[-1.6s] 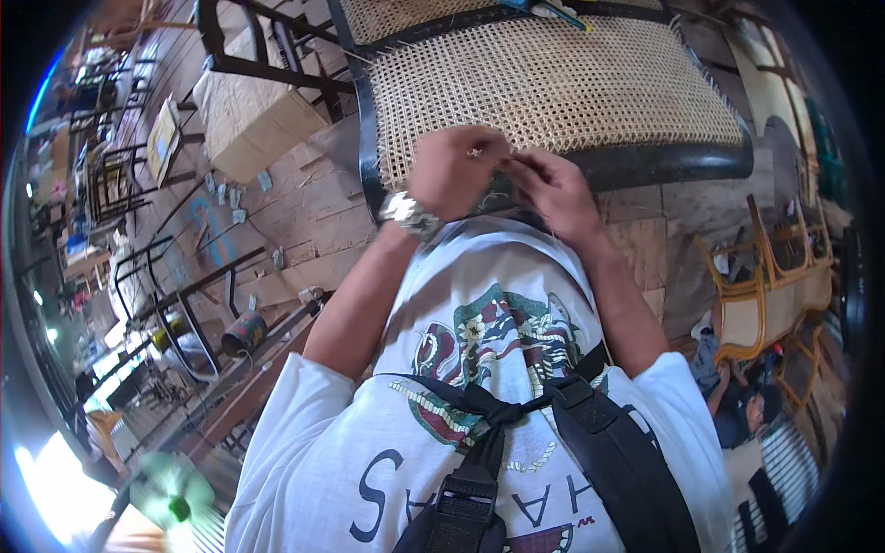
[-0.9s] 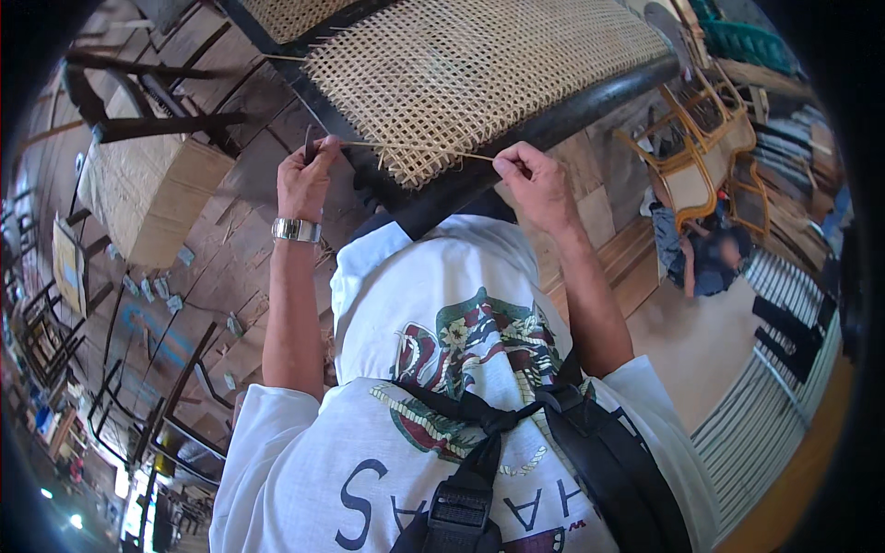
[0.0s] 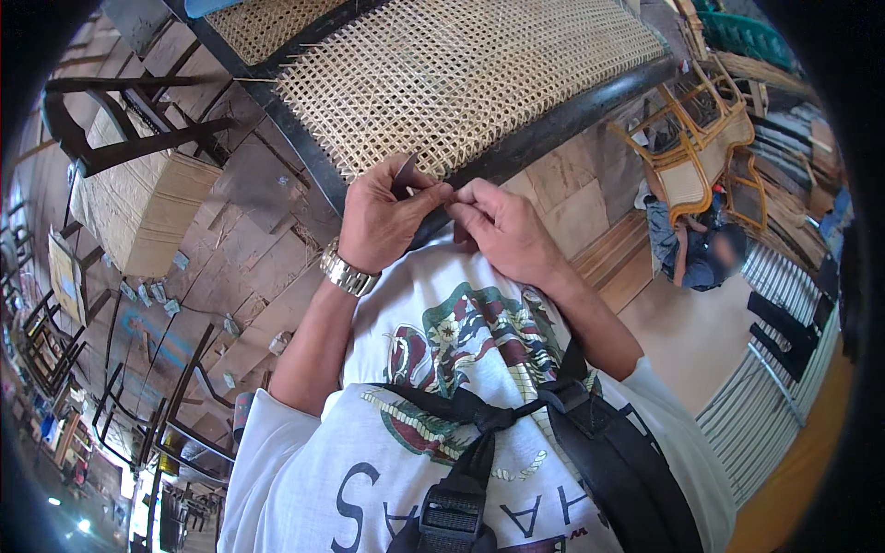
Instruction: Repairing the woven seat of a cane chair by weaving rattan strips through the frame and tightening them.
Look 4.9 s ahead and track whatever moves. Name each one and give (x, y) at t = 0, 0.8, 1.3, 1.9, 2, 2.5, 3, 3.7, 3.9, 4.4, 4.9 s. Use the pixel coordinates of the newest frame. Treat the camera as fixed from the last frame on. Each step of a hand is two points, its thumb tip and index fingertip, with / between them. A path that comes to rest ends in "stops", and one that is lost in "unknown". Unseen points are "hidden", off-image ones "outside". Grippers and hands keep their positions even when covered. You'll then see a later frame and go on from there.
thin rattan strip: (451, 198) (459, 150) (455, 146) (462, 146) (463, 146) (460, 146) (451, 149) (448, 149) (450, 152) (446, 151) (474, 149)
small flat metal weaving tool: (404, 174) hidden hidden hidden hidden (411, 136) (413, 139) hidden hidden hidden (426, 148)
left hand: (443, 186)/(429, 191) (421, 154)/(406, 160) (423, 152)/(404, 147) (432, 144)/(405, 141) (425, 137)/(410, 137) (441, 148)/(420, 149) (442, 149)/(423, 150) (430, 164)/(405, 173) (432, 163)/(409, 174) (434, 163)/(411, 167) (435, 159)/(403, 162)
right hand: (463, 202)/(470, 202) (472, 152)/(474, 151) (467, 145)/(469, 140) (476, 144)/(481, 141) (477, 142)/(481, 138) (477, 144)/(474, 139) (464, 151)/(473, 143) (461, 147)/(464, 140) (460, 147)/(464, 141) (461, 148)/(460, 143) (485, 145)/(489, 143)

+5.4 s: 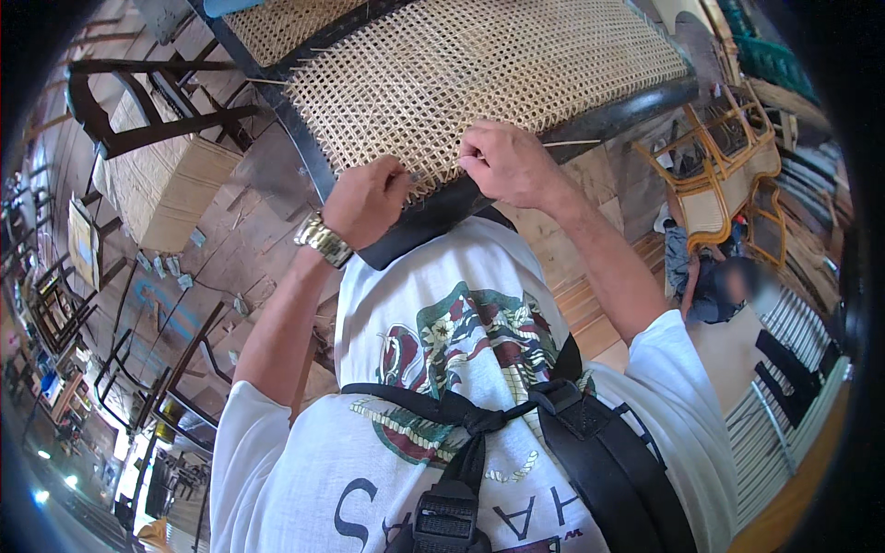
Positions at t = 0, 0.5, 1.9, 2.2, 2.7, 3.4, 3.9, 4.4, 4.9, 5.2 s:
thin rattan strip: (459, 165) (468, 164) (438, 137) (435, 164) (445, 163) (441, 163) (441, 165) (445, 161) (370, 153) (406, 145)
small flat metal weaving tool: (409, 180) (413, 167) (371, 118) (410, 164) hidden hidden hidden (416, 153) (384, 151) (364, 150)
left hand: (405, 177)/(398, 180) (427, 180)/(415, 167) (395, 126)/(384, 130) (409, 166)/(397, 168) (406, 171)/(393, 172) (408, 166)/(395, 167) (419, 166)/(401, 166) (426, 163)/(398, 168) (293, 89)/(277, 112) (360, 148)/(357, 152)
right hand: (469, 157)/(475, 155) (466, 164)/(475, 160) (439, 141)/(437, 143) (456, 153)/(464, 151) (465, 146)/(469, 146) (461, 147)/(464, 147) (460, 151)/(464, 148) (449, 163)/(454, 160) (417, 151)/(413, 137) (413, 141)/(419, 145)

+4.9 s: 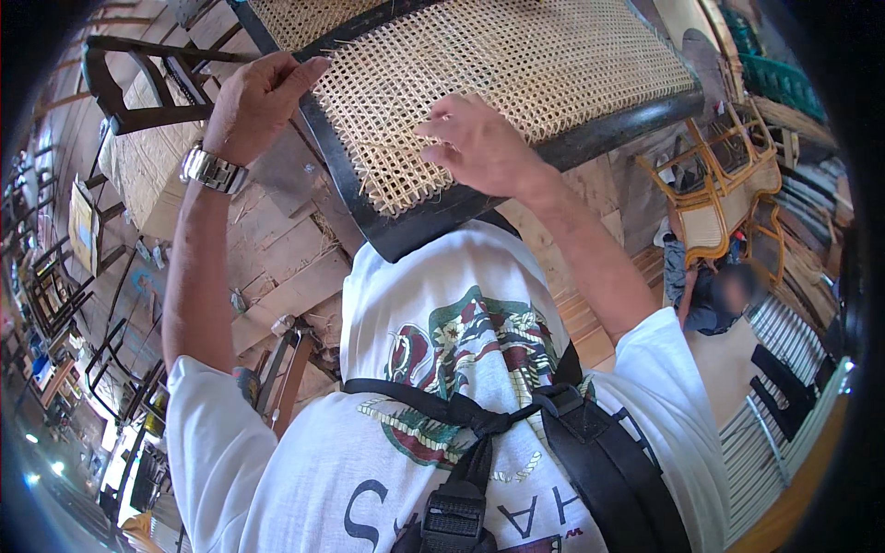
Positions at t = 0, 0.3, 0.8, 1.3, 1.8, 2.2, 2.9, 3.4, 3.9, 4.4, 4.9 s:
thin rattan strip: (387, 142) (423, 138) (446, 151) (450, 150) (488, 172) (493, 174) (476, 165) (424, 130) (430, 154) (422, 156) (444, 148)
small flat metal weaving tool: (400, 143) (380, 140) (401, 146) (421, 153) (407, 125) (426, 140) (343, 129) hidden hidden hidden (412, 144)
left hand: (317, 72)/(297, 95) (378, 138)/(372, 142) (413, 156)/(403, 159) (429, 152)/(403, 161) (400, 140)/(374, 132) (442, 162)/(403, 159) (366, 142)/(338, 153) (364, 139)/(338, 151) (408, 155)/(388, 153) (407, 159)/(395, 163) (427, 156)/(398, 168)
right hand: (433, 145)/(430, 131) (430, 135)/(435, 139) (463, 139)/(472, 141) (448, 151)/(455, 149) (514, 183)/(518, 177) (529, 179)/(532, 180) (484, 165)/(493, 165) (435, 127)/(440, 130) (449, 139)/(459, 140) (435, 145)/(447, 145) (442, 151)/(450, 145)

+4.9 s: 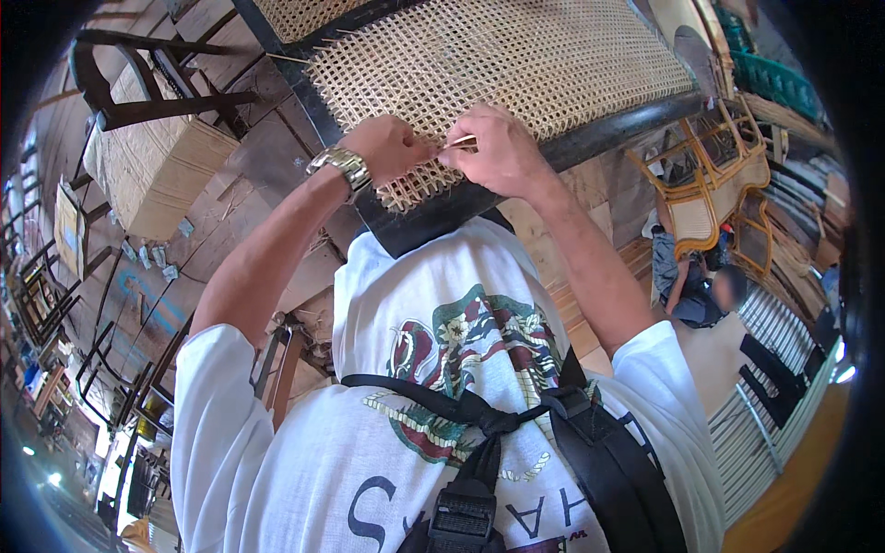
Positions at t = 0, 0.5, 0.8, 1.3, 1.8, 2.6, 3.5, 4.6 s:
thin rattan strip: (454, 144) (344, 137) (407, 131) (432, 140) (423, 144) (383, 137) (425, 137) (400, 140)
small flat metal weaving tool: (420, 138) (387, 135) (366, 134) hidden hidden hidden hidden hidden
left hand: (436, 151)/(405, 163) (264, 120)/(246, 127) (364, 132)/(356, 136) (405, 143)/(390, 144) (412, 149)/(396, 151) (345, 128)/(337, 134) (409, 141)/(379, 153) (382, 149)/(367, 148)
right hand: (452, 146)/(460, 141) (430, 158)/(430, 133) (412, 124)/(418, 128) (452, 128)/(461, 131) (435, 140)/(448, 137) (393, 129)/(397, 126) (420, 143)/(432, 139) (416, 128)/(424, 126)

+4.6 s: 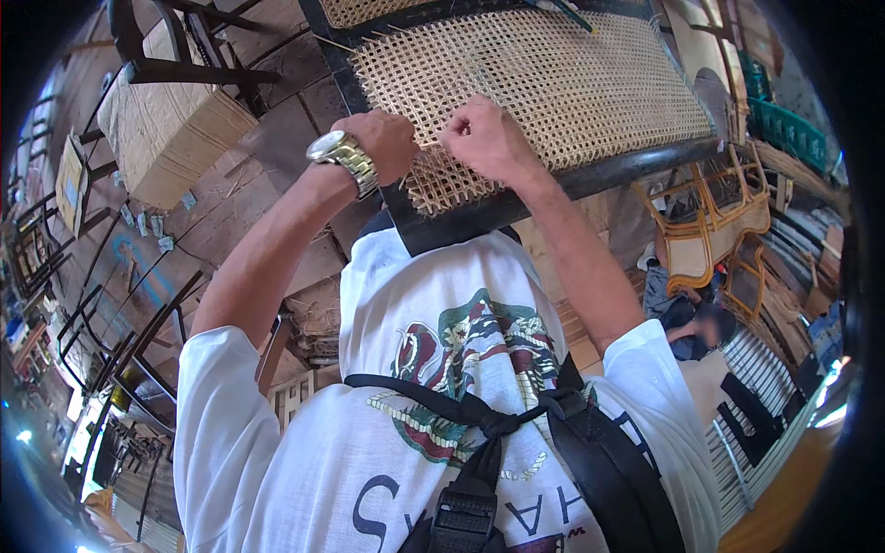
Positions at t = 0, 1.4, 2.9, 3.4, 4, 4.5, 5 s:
thin rattan strip: (430, 144) (431, 134) (395, 133) (385, 132) (425, 141) stops
small flat metal weaving tool: hidden (386, 128) (365, 133) (357, 129) (515, 163) (497, 157) (507, 162)
left hand: (412, 149)/(396, 146) (398, 139)/(370, 130) (394, 117)/(370, 138) (387, 111)/(367, 124) (512, 175)/(517, 161) (501, 164)/(503, 153) (497, 165)/(497, 158)
right hand: (448, 134)/(455, 133) (434, 126)/(433, 115) (405, 132)/(390, 123) (398, 122)/(387, 111) (528, 193)/(539, 173) (504, 203)/(516, 171) (561, 183)/(570, 165)

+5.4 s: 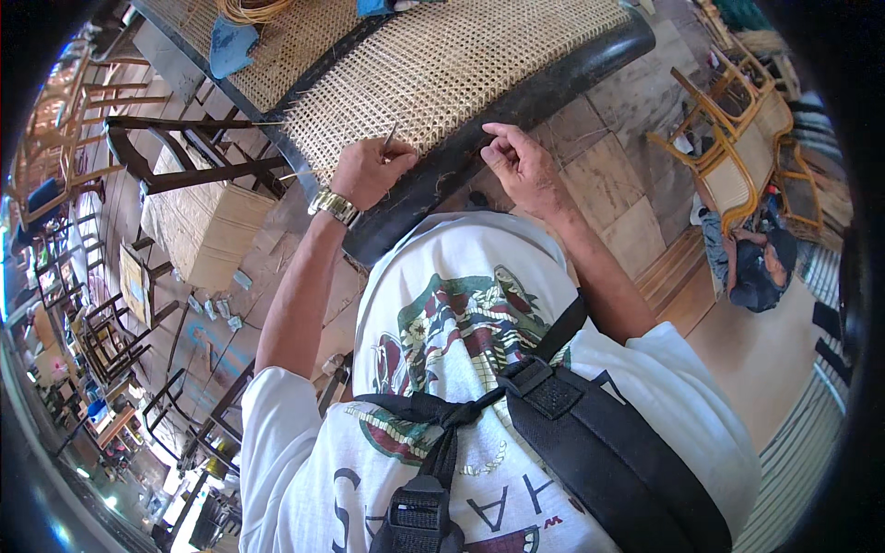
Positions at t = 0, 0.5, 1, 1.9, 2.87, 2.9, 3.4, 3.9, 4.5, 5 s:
small flat metal weaving tool: (389, 141) (385, 142) (407, 153) (356, 165) (388, 148) (387, 148) (391, 131) (393, 126) (395, 119) (348, 165)
yellow and black screwdriver: hidden outside outside hidden (448, 118) (448, 118) (428, 138) (339, 234) (417, 164) outside
left hand: (410, 159)/(407, 155) (410, 164)/(404, 165) (424, 167)/(417, 163) (397, 164)/(392, 171) (417, 163)/(397, 157) (417, 163)/(397, 158) (417, 157)/(400, 150) (426, 150)/(403, 142) (411, 128)/(405, 148) (352, 161)/(347, 171)
right hand: (485, 152)/(488, 131) (482, 150)/(479, 131) (470, 37)/(472, 26) outside (462, 47)/(468, 88) (462, 48)/(467, 89) (394, 133)/(404, 152) (318, 185)/(340, 173) (408, 193)/(391, 154) outside

